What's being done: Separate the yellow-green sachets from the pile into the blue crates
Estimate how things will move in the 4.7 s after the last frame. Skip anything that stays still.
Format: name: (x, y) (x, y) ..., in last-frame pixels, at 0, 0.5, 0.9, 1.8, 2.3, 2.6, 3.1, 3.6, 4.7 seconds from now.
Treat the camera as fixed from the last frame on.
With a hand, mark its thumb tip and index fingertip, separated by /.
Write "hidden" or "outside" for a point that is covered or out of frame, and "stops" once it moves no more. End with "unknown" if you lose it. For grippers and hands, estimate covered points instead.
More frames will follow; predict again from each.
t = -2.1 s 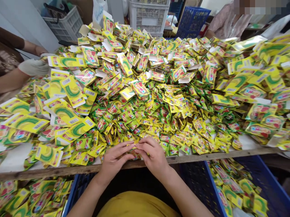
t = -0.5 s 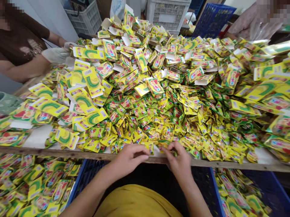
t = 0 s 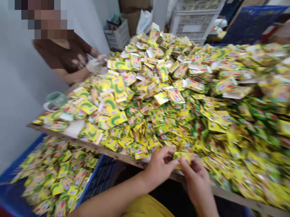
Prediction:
yellow-green carton: (105, 122) (103, 119) (153, 147) (169, 151) (169, 152) (166, 151) (161, 149) (161, 149) (155, 152)
bunch of yellow-green sachets: (183, 157) (180, 160) (184, 158) (184, 142) (179, 143) (173, 146) (167, 143) hidden hidden
left hand: (181, 163)/(180, 159) (113, 123)/(110, 117) (154, 145)/(155, 137) (177, 157)/(168, 132) (176, 154)/(165, 132) (173, 156)/(162, 131) (166, 155)/(164, 147) (163, 155)/(161, 151) (153, 144)/(154, 139)
right hand: (181, 159)/(183, 158) (180, 166)/(179, 159) (180, 158)/(181, 157) (187, 144)/(187, 140) (179, 144)/(180, 139) (172, 148)/(173, 153) (167, 143)/(167, 140) (165, 150)/(163, 149) (159, 145)/(157, 143)

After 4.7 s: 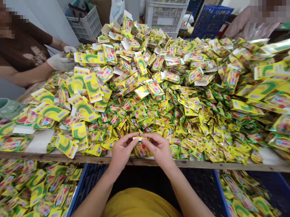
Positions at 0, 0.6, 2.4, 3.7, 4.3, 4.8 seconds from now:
yellow-green carton: (140, 146) (147, 153) hidden hidden hidden hidden
yellow-green carton: (66, 146) (66, 146) (66, 146) (66, 146) (65, 146) (108, 131)
bunch of yellow-green sachets: hidden hidden (169, 136) (163, 148) (172, 147) (171, 143)
left hand: (138, 140)/(139, 134) (144, 157)/(148, 154) (75, 189)/(77, 187) (159, 149)/(158, 143) (63, 152)/(68, 141) (115, 137)/(112, 130)
right hand: (143, 140)/(142, 138) (152, 159)/(146, 153) (167, 138)/(168, 130) (163, 153)/(163, 153) (170, 147)/(174, 149) (172, 143)/(172, 138)

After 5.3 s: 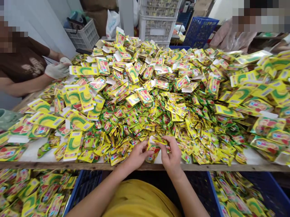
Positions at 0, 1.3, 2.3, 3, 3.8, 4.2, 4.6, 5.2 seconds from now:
bunch of yellow-green sachets: hidden hidden hidden hidden (156, 141) (156, 147) (163, 144) (151, 147)
left hand: (155, 151)/(153, 149) (146, 145)/(154, 145) (150, 149)/(152, 145) (148, 153)/(152, 148) (58, 191)/(52, 193) (122, 126)/(126, 124) (140, 131)/(140, 127) (153, 142)/(154, 142)
right hand: (163, 143)/(163, 138) (157, 146)/(155, 144) (152, 149)/(152, 145) (153, 152)/(152, 149) (158, 144)/(156, 141) (157, 147)/(157, 145) (162, 144)/(163, 143) (154, 146)/(155, 144)

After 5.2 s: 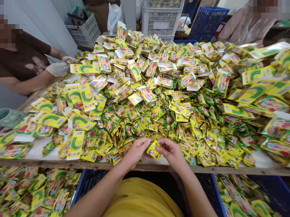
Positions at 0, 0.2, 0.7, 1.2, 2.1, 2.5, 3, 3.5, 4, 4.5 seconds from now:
yellow-green carton: (76, 145) (76, 145) (78, 138) (91, 120) (89, 127) stops
yellow-green carton: (87, 96) (87, 96) (87, 96) (87, 96) (154, 153) (154, 154) (153, 152) (152, 153) (150, 156) (150, 153)
bunch of yellow-green sachets: (154, 149) (151, 144) (158, 148) (164, 152) (161, 143) (157, 145) (153, 147) hidden hidden hidden
left hand: (156, 144)/(157, 144) (152, 150)/(153, 142) (83, 141)/(73, 134) (76, 145)/(72, 137) (155, 152)/(155, 149) (156, 154)/(153, 154) (155, 155)/(151, 157) (154, 155)/(156, 152) (149, 160)/(152, 147) (148, 145)/(149, 140)
right hand: (157, 148)/(158, 146) (152, 146)/(154, 140) unknown

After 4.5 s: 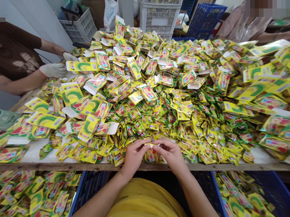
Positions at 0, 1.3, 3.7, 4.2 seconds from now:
left hand: (150, 145)/(152, 140) (152, 159)/(155, 146) unknown
right hand: (154, 146)/(153, 144) (159, 157)/(159, 154) (168, 147)/(165, 140) (165, 151)/(166, 147)

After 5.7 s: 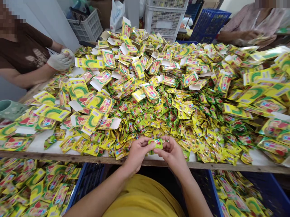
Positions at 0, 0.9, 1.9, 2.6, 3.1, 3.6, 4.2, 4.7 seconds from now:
yellow-green carton: (109, 124) (109, 124) (108, 123) (162, 144) (160, 147) (157, 149) stops
bunch of yellow-green sachets: (156, 144) (152, 141) (162, 148) (175, 135) (165, 142) (159, 142) hidden hidden
left hand: (157, 144)/(156, 142) (153, 139)/(149, 136) (115, 132)/(119, 120) (164, 149)/(165, 139) (167, 153)/(163, 146) (158, 147)/(160, 149) (157, 146)/(160, 143) (157, 145)/(159, 141)
right hand: (154, 149)/(160, 139) (153, 146)/(158, 149) (159, 150)/(162, 151) (173, 138)/(172, 132) (168, 146)/(164, 144) (163, 143)/(160, 143) (166, 145)/(162, 143) (162, 145)/(160, 142)

